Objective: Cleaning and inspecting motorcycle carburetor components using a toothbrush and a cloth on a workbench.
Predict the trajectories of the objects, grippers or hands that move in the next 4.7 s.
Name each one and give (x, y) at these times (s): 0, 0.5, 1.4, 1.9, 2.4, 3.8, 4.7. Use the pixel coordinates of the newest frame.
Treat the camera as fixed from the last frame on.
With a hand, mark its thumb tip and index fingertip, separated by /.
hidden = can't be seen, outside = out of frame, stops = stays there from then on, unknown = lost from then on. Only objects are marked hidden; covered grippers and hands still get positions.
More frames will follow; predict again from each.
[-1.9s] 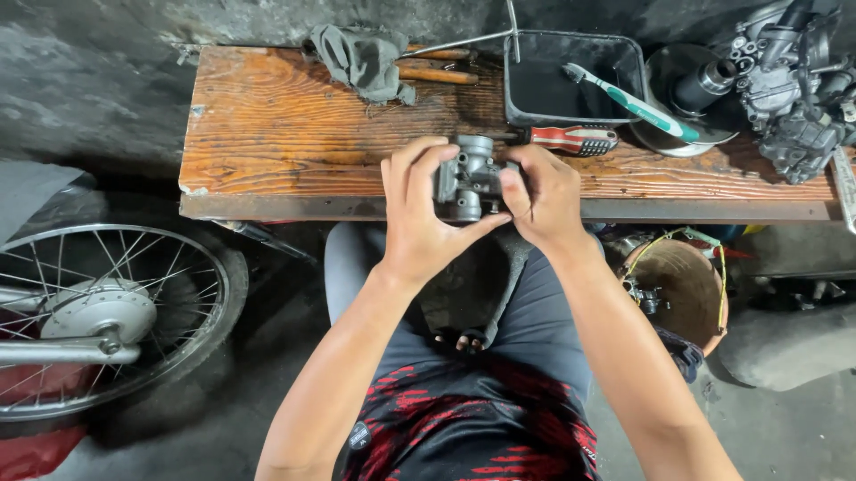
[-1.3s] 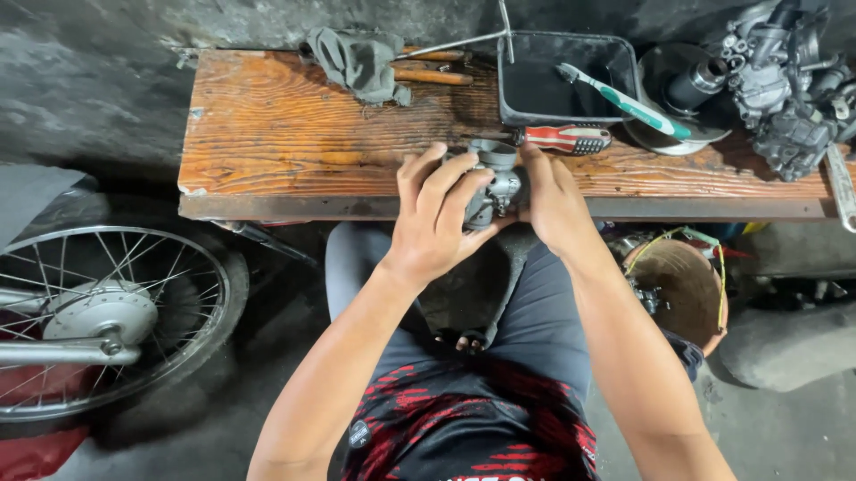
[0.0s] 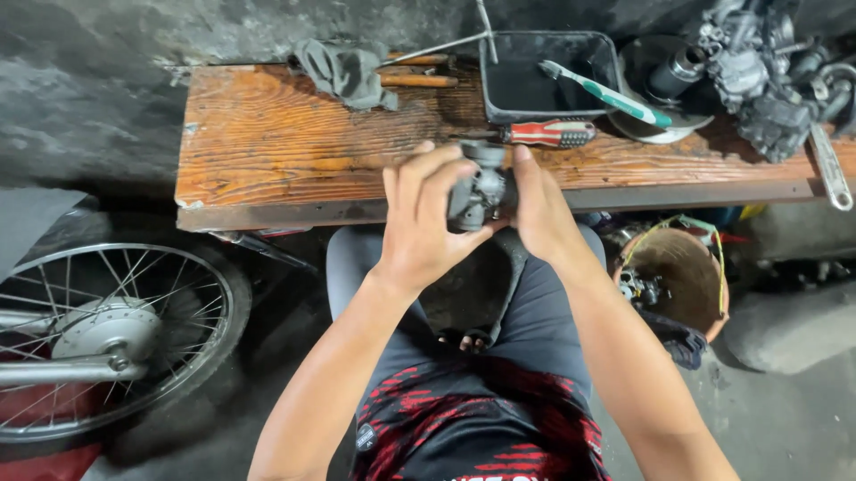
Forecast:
small silver carburetor body: (481, 188) (484, 191) (474, 151) (471, 154) (453, 133) (480, 144) (480, 144)
green and white toothbrush: (606, 95) (606, 95) (606, 95) (606, 95) (606, 95) (622, 99) (624, 102)
left hand: (500, 213)/(471, 166) (503, 214)/(479, 175) (509, 177)/(459, 135) (502, 177)/(462, 133) (484, 156)/(433, 109) (528, 107)/(528, 99) (516, 109)/(507, 98)
right hand: (514, 148)/(487, 191) (513, 149)/(498, 186) (513, 129)/(521, 169) (515, 138)/(513, 174) (559, 133)/(519, 151) (660, 106)/(651, 103) (661, 111)/(650, 106)

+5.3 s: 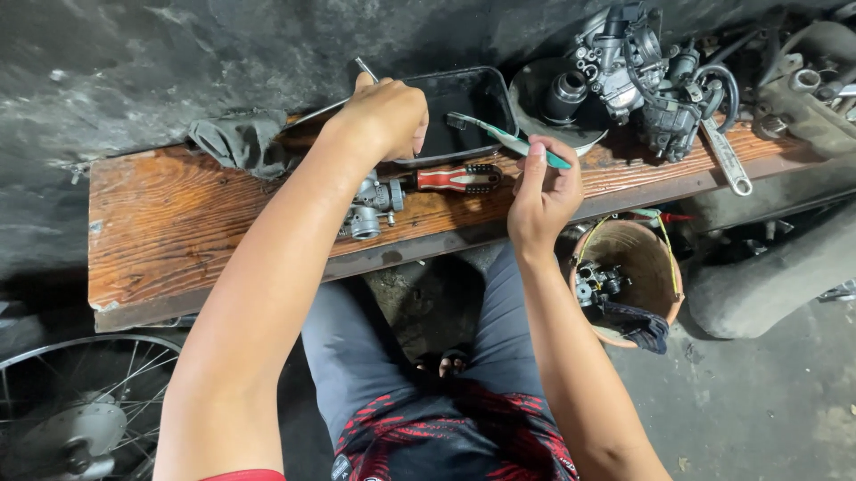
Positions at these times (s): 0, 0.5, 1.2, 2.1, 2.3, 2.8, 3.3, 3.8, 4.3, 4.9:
green and white toothbrush: (511, 140) (508, 147) (496, 144) (491, 144) (499, 146) (486, 139) (491, 143) (497, 146) stops
small black and brass plunger valve: hidden (435, 123) hidden (422, 111) (428, 109) (423, 111) (424, 111) (431, 111) (418, 105) (416, 107)
left hand: (390, 145)/(408, 157) (432, 133)/(428, 129) (429, 131)/(427, 133) (416, 118)/(418, 100) (407, 115)/(419, 87) (431, 126)/(423, 110) (426, 125)/(438, 103) (427, 121)/(438, 102) (427, 115)/(418, 103) (427, 117)/(414, 107)
right hand: (540, 150)/(536, 144) (521, 150)/(527, 149) (518, 156)/(513, 145) (511, 163)/(508, 148) (513, 154)/(509, 145) (506, 160)/(503, 146) (513, 163)/(508, 148) (517, 153)/(510, 147) (526, 164)/(522, 152) (526, 165)/(517, 152)

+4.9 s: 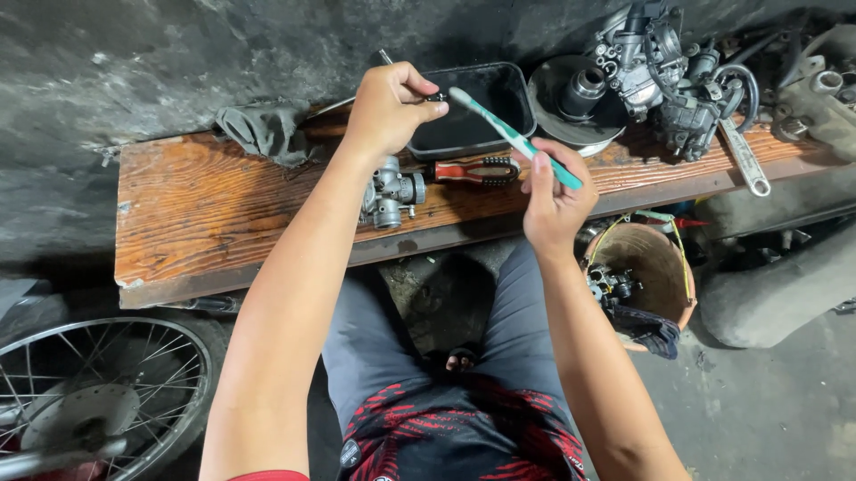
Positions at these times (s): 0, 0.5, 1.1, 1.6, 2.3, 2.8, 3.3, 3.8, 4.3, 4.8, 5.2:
small black and brass plunger valve: (436, 98) (438, 96) (445, 94) (451, 92) (408, 110) (416, 101) (413, 119) (404, 111) (413, 117) (417, 109) (442, 126)
left hand: (446, 108)/(434, 98) (445, 107)/(431, 99) (442, 83)/(435, 115) (452, 91)/(446, 98) (397, 118)/(408, 112) (411, 109)/(421, 101) (413, 128)/(417, 120) (408, 120)/(406, 112) (418, 126)/(410, 120) (427, 117)/(425, 112) (440, 135)/(454, 98)
right hand: (543, 154)/(534, 143) (541, 154)/(537, 138) (541, 157)/(538, 142) (523, 150)/(536, 129) (536, 148)/(556, 124) (546, 152)/(562, 125) (542, 155)/(543, 138) (541, 158)/(538, 142) (538, 158)/(529, 148) (535, 161)/(527, 151) (462, 139)/(463, 117)

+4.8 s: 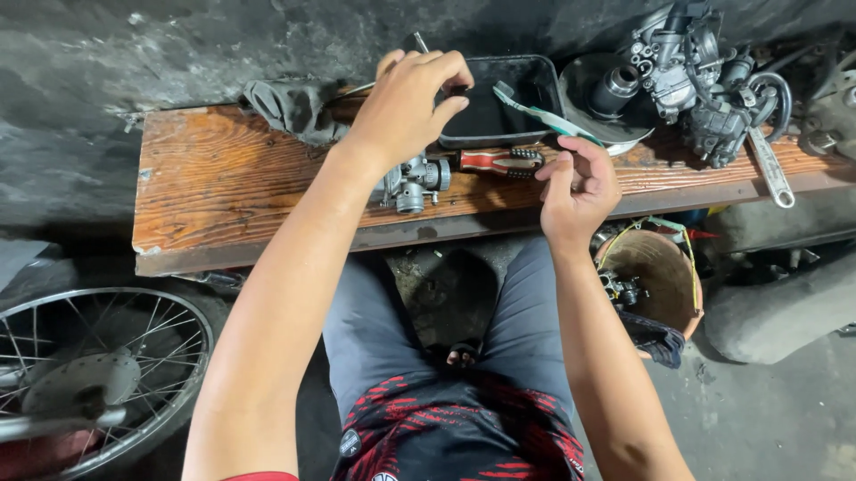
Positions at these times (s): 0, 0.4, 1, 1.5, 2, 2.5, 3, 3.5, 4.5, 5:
gray cloth rag: (292, 110) (292, 110) (307, 104) (228, 84) (390, 180) (423, 213) (432, 216) (433, 224) (439, 236) (448, 243)
small black and brass plunger valve: (455, 92) (478, 112) (456, 114) (401, 123) (411, 159) (421, 197) (436, 199) (442, 194) (448, 210) (452, 214)
left hand: (464, 102)/(463, 96) (475, 121)/(493, 84) (322, 81)/(296, 64) (207, 101)/(196, 87) (366, 188)/(376, 194) (404, 215)/(417, 182) (417, 204)/(427, 203) (430, 219)/(427, 177) (442, 223)/(445, 203) (440, 235)/(450, 210)
right hand: (569, 154)/(561, 143) (501, 125)/(502, 103) (465, 110)/(462, 105) (419, 117)/(412, 109) (402, 186)/(398, 187) (447, 186)/(437, 180) (446, 197)/(443, 190) (456, 196)/(454, 185) (454, 224)/(462, 210) (468, 223)/(468, 213)

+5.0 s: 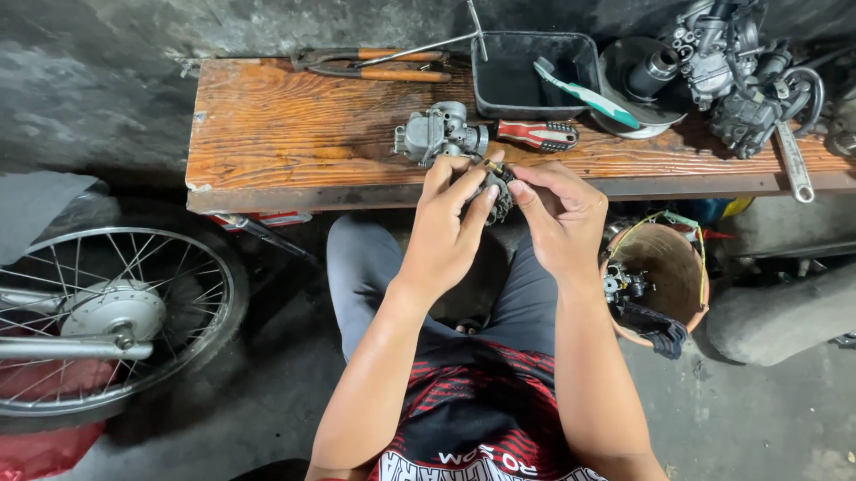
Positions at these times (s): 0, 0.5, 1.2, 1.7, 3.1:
gray cloth rag: (492, 196) (469, 194) (477, 186) (495, 185) (481, 207)
small black and brass plunger valve: (499, 170) (489, 171) (507, 177) (518, 184) (495, 178)
left hand: (489, 186)/(498, 165) (480, 187)/(471, 180) (493, 187)/(476, 146) (507, 187)/(508, 161) (473, 184)/(490, 176)
right hand: (511, 181)/(512, 172) (497, 180)/(504, 167) (519, 183)/(512, 181) (531, 192)/(533, 185) (480, 225)/(491, 186)

